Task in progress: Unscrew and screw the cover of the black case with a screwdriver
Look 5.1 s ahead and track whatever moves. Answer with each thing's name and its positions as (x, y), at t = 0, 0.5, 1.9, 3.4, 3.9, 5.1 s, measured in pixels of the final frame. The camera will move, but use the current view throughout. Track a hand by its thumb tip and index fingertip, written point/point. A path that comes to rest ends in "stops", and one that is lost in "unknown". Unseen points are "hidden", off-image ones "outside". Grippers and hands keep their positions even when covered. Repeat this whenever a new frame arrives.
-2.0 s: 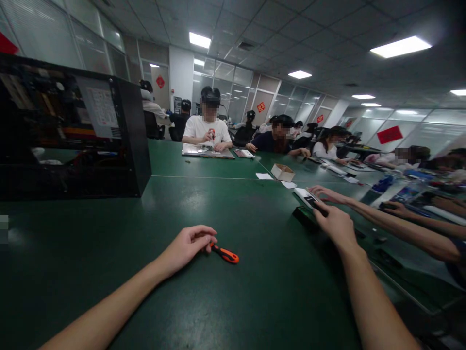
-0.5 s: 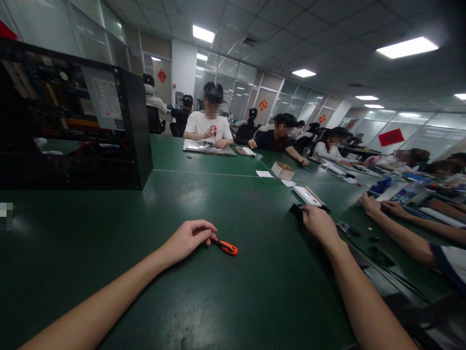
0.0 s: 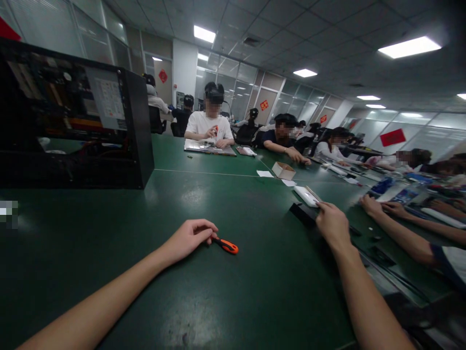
orange and black screwdriver: (222, 243) (222, 243) (219, 246) (209, 216) (205, 224) (217, 199)
black case with green circuit board: hidden hidden (336, 253) (237, 245) (205, 240) (202, 244)
flat black case cover: hidden hidden (340, 247) (237, 237) (204, 234) (202, 237)
left hand: (215, 232)/(217, 234) (210, 231)/(216, 232) (206, 244)/(217, 244) (200, 222)/(206, 224) (195, 225)/(201, 228) (208, 244)/(209, 230)
right hand: (317, 212)/(312, 206) (313, 219)/(301, 210) (307, 213)/(293, 202) (252, 258)/(238, 243) (208, 233)/(209, 215) (217, 202)/(214, 195)

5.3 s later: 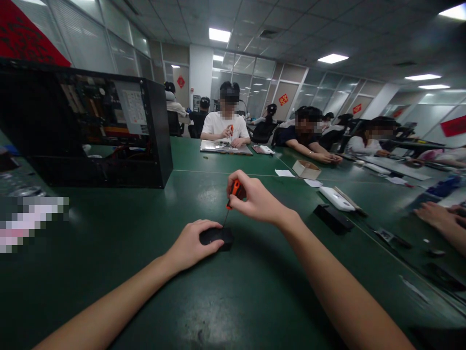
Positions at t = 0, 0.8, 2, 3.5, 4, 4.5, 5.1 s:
orange and black screwdriver: (232, 197) (230, 210) (225, 220) (269, 225) (265, 228) (263, 221) (249, 232)
right hand: (232, 199)/(229, 192) (227, 208)/(224, 203) (223, 218)/(221, 216) (271, 213)/(277, 226) (270, 214)/(277, 227) (264, 205)/(269, 219) (241, 234)/(250, 236)

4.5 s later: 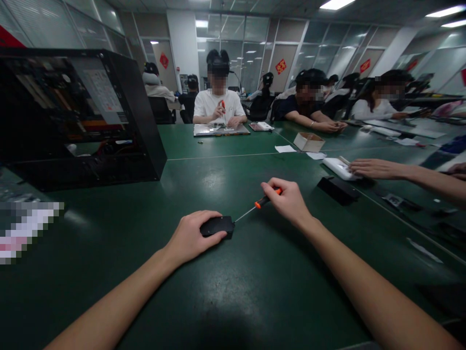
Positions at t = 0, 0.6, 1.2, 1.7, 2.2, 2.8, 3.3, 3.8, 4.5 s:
orange and black screwdriver: (262, 202) (250, 216) (245, 215) (246, 212) (236, 215) (240, 220) (244, 211) (228, 237) (228, 237)
black case with green circuit board: (218, 230) (217, 228) (218, 232) (221, 233) (222, 234) (225, 238) (221, 238) (220, 239) (385, 230)
flat black case cover: (217, 226) (217, 222) (218, 226) (221, 226) (222, 227) (224, 231) (204, 202) (199, 201) (217, 222)
left hand: (224, 233)/(223, 218) (224, 230)/(223, 215) (220, 238)/(221, 220) (223, 239)/(223, 220) (224, 241)/(225, 219) (226, 246)/(229, 223) (207, 208)/(211, 202) (201, 203)/(208, 200) (224, 230)/(225, 214)
right hand: (262, 186)/(269, 199) (241, 218)/(251, 218) (243, 215)/(241, 212) (244, 214)/(240, 210) (240, 218)/(228, 211) (241, 226)/(227, 220) (247, 216)/(239, 213) (225, 241)/(220, 216) (386, 230)/(389, 218)

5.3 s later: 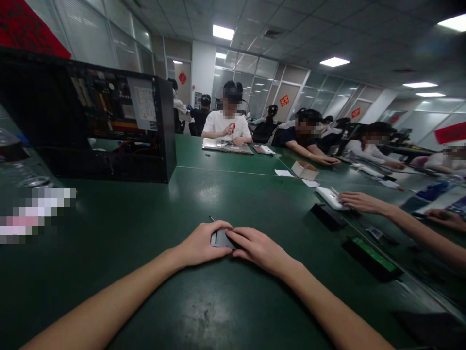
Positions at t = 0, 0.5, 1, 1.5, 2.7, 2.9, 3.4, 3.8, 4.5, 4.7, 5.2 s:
orange and black screwdriver: (236, 238) (236, 238) (236, 238) (236, 238) (236, 238) (236, 238) (224, 205) (228, 210) (257, 200) (255, 201) (247, 199)
flat black case cover: (223, 238) (226, 236) (385, 242) (373, 250) stops
black case with green circuit board: (328, 218) (328, 218) (328, 218) (328, 218) (328, 218) (328, 218) (244, 221) (222, 241) stops
flat black case cover: (331, 213) (331, 213) (331, 213) (331, 213) (331, 213) (331, 213) (244, 215) (222, 234) (225, 234) stops
left hand: (232, 253)/(235, 231) (229, 239)/(231, 227) (230, 236)/(233, 236) (230, 236)/(233, 236) (225, 231)/(231, 228) (222, 236)/(232, 233) (215, 213)/(217, 209) (216, 217)/(220, 212) (231, 242)/(234, 230) stops
right hand: (233, 255)/(226, 235) (235, 247)/(228, 232) (372, 246)/(367, 232) (369, 254)/(363, 243) (375, 227)/(362, 229) (344, 213)/(349, 214) (247, 229)/(245, 227) (226, 209)/(229, 198) (242, 196)/(247, 198) (240, 198)/(244, 199) (235, 188)/(239, 186)

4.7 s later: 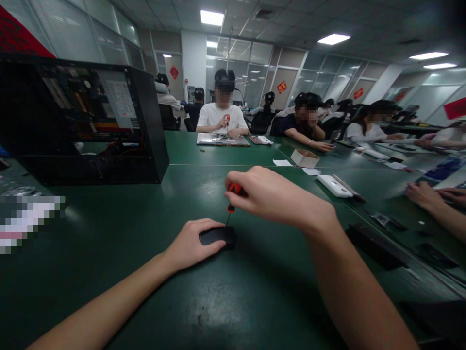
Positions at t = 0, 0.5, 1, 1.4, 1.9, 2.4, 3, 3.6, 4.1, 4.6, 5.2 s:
orange and black screwdriver: (232, 202) (231, 197) (234, 195) (232, 198) (228, 205) (218, 216) (221, 215) (220, 215) (221, 216) (220, 220) (272, 213)
right hand: (228, 196)/(233, 196) (224, 185)/(230, 182) (226, 180)/(234, 180) (225, 187)/(230, 185) (228, 202)/(220, 207) (218, 213)/(213, 218) (222, 211)/(216, 214) (216, 214)/(215, 216) (220, 211)/(211, 216) (218, 221)/(208, 223) (275, 201)/(282, 215)

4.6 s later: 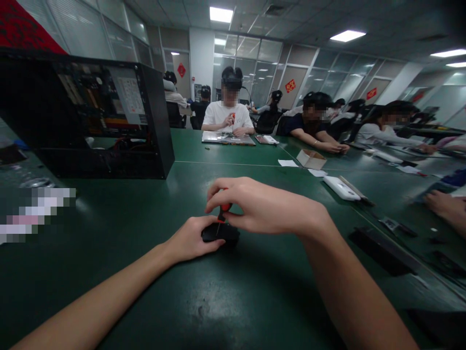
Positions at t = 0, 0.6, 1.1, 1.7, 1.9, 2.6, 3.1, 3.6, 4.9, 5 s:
orange and black screwdriver: (222, 214) (274, 211) (271, 214) (257, 217) (258, 215) (242, 221) (237, 221) (232, 222) hidden hidden
black case with green circuit board: (221, 236) (221, 235) (221, 235) (221, 236) (222, 237) (222, 238) (337, 208) stops
flat black case cover: (220, 230) (221, 231) (221, 231) (222, 230) (222, 231) (222, 231) (219, 225) (197, 200) (219, 223) (219, 225)
left hand: (223, 241)/(224, 228) (225, 241)/(228, 224) (225, 241)/(228, 223) (225, 241)/(227, 225) (225, 241)/(227, 225) (226, 240)/(228, 223) (224, 231)/(224, 218) (195, 192)/(204, 198) (222, 236)/(226, 213) (222, 236)/(227, 213)
right hand: (221, 215)/(211, 216) (278, 199)/(284, 213) (275, 198)/(283, 213) (254, 208)/(261, 216) (254, 206)/(260, 218) (239, 227)/(245, 222) (237, 225)/(235, 221) (233, 223)/(227, 218) (240, 232)/(233, 209) (230, 239)/(220, 222)

